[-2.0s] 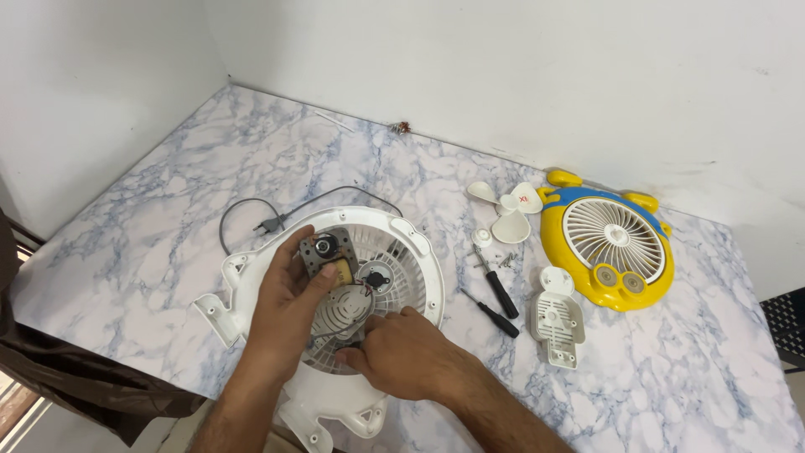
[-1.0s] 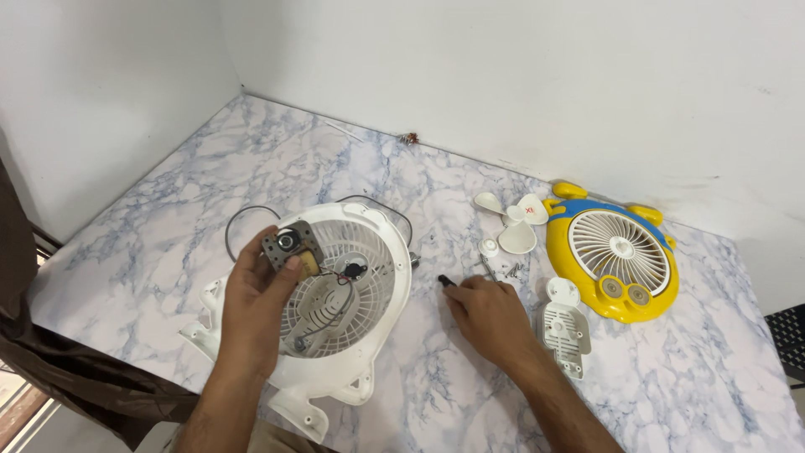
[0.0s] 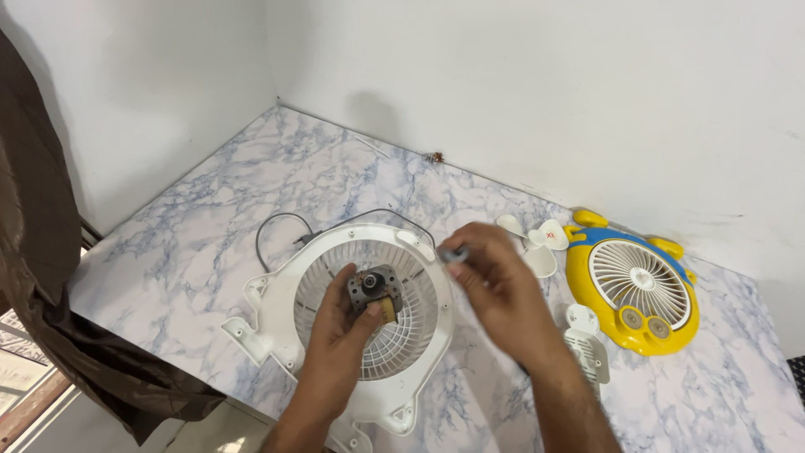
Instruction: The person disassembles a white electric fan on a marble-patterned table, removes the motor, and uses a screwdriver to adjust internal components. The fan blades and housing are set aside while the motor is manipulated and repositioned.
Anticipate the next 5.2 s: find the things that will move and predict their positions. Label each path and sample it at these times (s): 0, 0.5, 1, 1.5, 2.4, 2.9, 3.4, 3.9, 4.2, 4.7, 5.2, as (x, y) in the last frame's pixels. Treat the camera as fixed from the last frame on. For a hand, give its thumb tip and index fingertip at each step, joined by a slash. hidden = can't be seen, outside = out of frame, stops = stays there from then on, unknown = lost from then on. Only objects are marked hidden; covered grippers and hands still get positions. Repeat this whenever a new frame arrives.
metal rotor with shaft: (453, 254) (385, 288) (393, 291) (392, 298) (393, 292) (394, 293) (393, 293) (389, 290) (391, 292) (387, 293) (381, 294)
left hand: (375, 306)/(358, 269) (390, 309)/(375, 274) (399, 317)/(386, 279) (393, 317)/(375, 276) (397, 327)/(374, 281) (400, 316)/(376, 269) (395, 321)/(375, 277) (392, 319)/(369, 276) (392, 320)/(369, 278) (386, 323)/(370, 275) (382, 325)/(364, 274)
right hand: (450, 271)/(446, 246) (395, 304)/(391, 282) (412, 303)/(402, 288) (404, 313)/(398, 298) (425, 312)/(416, 291) (410, 298)/(431, 315) (406, 310)/(426, 317) (426, 317)/(415, 291) (403, 306)/(422, 315) (414, 320)/(415, 307) (396, 321)/(431, 315)

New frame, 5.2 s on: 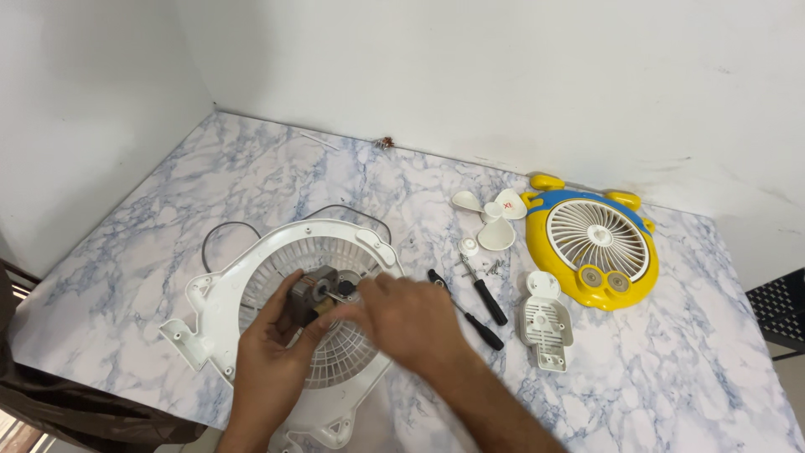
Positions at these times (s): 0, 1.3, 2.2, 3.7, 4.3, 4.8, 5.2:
fan motor with yellow coil: (314, 296) (318, 295) (318, 293) (332, 306) stops
black bearing bracket: (438, 281) (438, 281) (436, 279) (340, 303) (336, 302) (341, 301) (354, 297)
left hand: (326, 320)/(303, 271) (323, 316)/(307, 280) (324, 315)/(309, 279) (339, 328)/(327, 282) (335, 320)/(329, 285) (335, 324)/(332, 286) (322, 312)/(325, 283)
right hand: (337, 315)/(375, 303) (478, 264)/(473, 259) (444, 294)/(446, 280) (358, 323)/(336, 295) (357, 318)/(334, 295) (359, 313)/(341, 291) (366, 309)/(351, 283)

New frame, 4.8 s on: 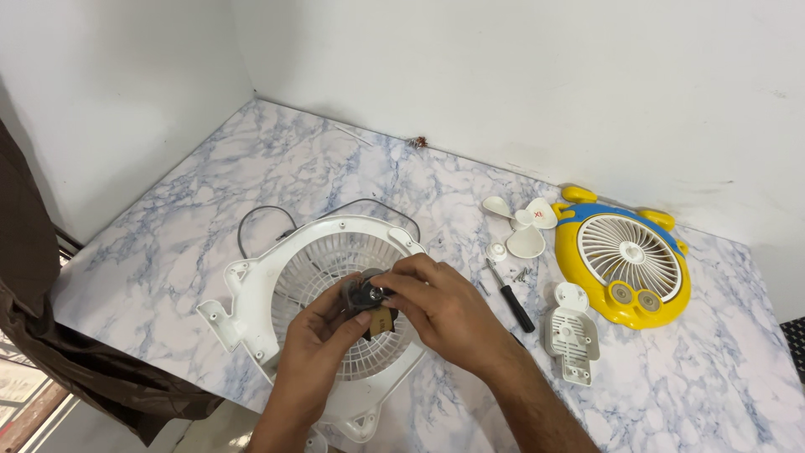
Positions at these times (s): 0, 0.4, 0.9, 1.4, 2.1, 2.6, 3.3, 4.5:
left hand: (365, 316)/(362, 278) (353, 302)/(355, 274) (358, 302)/(349, 270) (354, 301)/(351, 272) (351, 306)/(353, 277) (357, 311)/(360, 277) (362, 313)/(359, 279) (368, 302)/(361, 274)
right hand: (392, 306)/(376, 282) (401, 303)/(388, 275) (400, 290)/(401, 274) (396, 294)/(395, 281) (403, 301)/(380, 279) (399, 307)/(380, 287) (387, 316)/(371, 292) (491, 293)/(500, 288)

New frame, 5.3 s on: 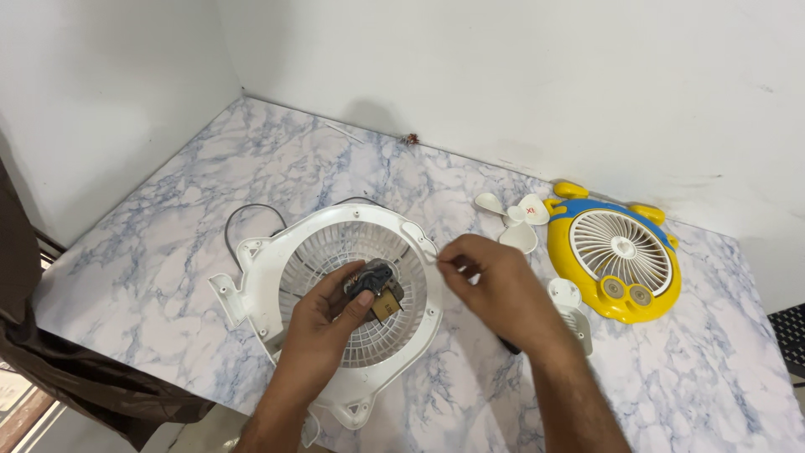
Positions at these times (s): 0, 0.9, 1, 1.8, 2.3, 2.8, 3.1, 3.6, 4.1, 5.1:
long metal screw: (431, 255) hidden hidden (383, 269) (386, 272) (389, 275) (386, 274) (384, 274) (385, 274) (391, 283)
left hand: (369, 294)/(366, 266) (375, 299)/(367, 270) (374, 300)/(367, 270) (372, 304)/(357, 264) (377, 309)/(362, 265) (374, 304)/(358, 264) (375, 305)/(360, 262) (379, 307)/(360, 262) stops
right hand: (446, 270)/(444, 259) (408, 298)/(387, 265) (406, 298)/(387, 266) (390, 283)/(390, 261) (391, 282)/(385, 268) (395, 287)/(396, 276) (395, 284)/(393, 280) (391, 279)/(396, 288) (392, 277)/(394, 296) (396, 290)/(404, 290)

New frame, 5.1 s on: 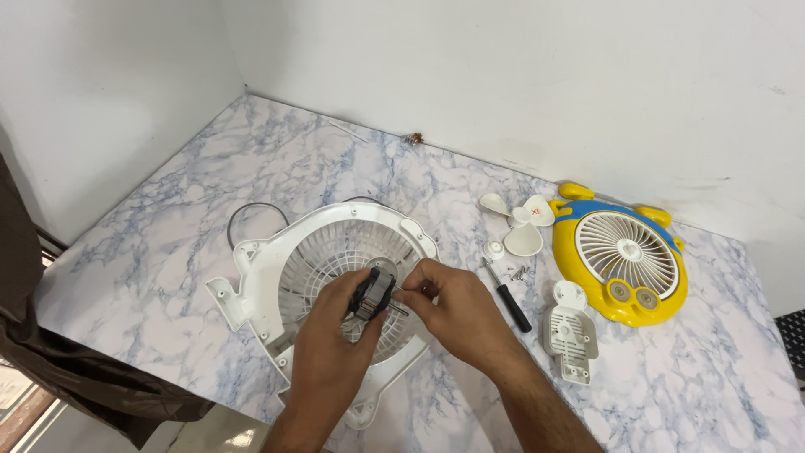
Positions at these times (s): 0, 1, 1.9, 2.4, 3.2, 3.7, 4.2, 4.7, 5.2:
right hand: (400, 296)/(408, 296) (403, 293)/(404, 276) (398, 296)/(405, 279) (393, 290)/(413, 290) (394, 299)/(406, 284) (398, 293)/(410, 289) (398, 285)/(403, 295) stops

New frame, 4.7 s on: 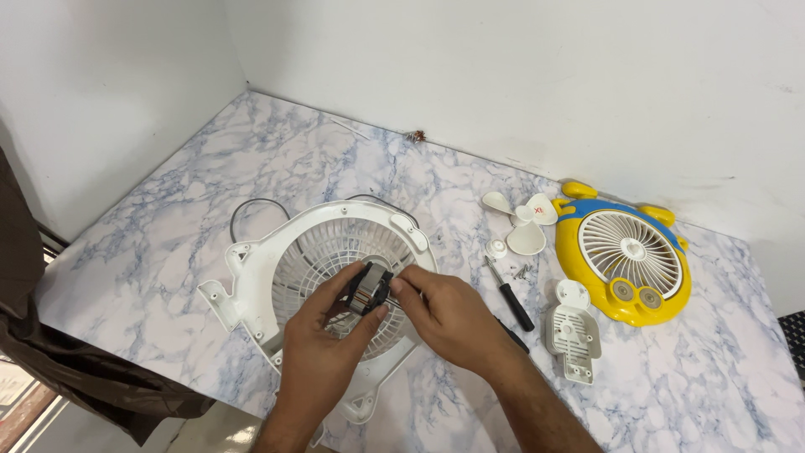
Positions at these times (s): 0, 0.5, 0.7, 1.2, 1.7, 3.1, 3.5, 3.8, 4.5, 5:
black bearing bracket: (381, 291) (383, 293) (383, 294) (383, 294) (355, 283) (360, 292) stops
long metal screw: hidden hidden hidden hidden hidden (394, 291) (381, 307) hidden hidden hidden
left hand: (383, 313)/(361, 263) (386, 316)/(364, 265) (386, 316)/(366, 264) (385, 316)/(367, 265) (363, 301)/(336, 256) (358, 294)/(358, 265) (352, 290)/(360, 269) (353, 291)/(358, 269) stops
right hand: (396, 287)/(402, 296) (396, 290)/(406, 294) (399, 286)/(408, 296) (397, 280)/(405, 290) (500, 254)/(492, 248) (405, 296)/(393, 278) (396, 311)/(380, 286) (399, 325)/(380, 293) (401, 326)/(378, 293) (389, 320)/(377, 294)

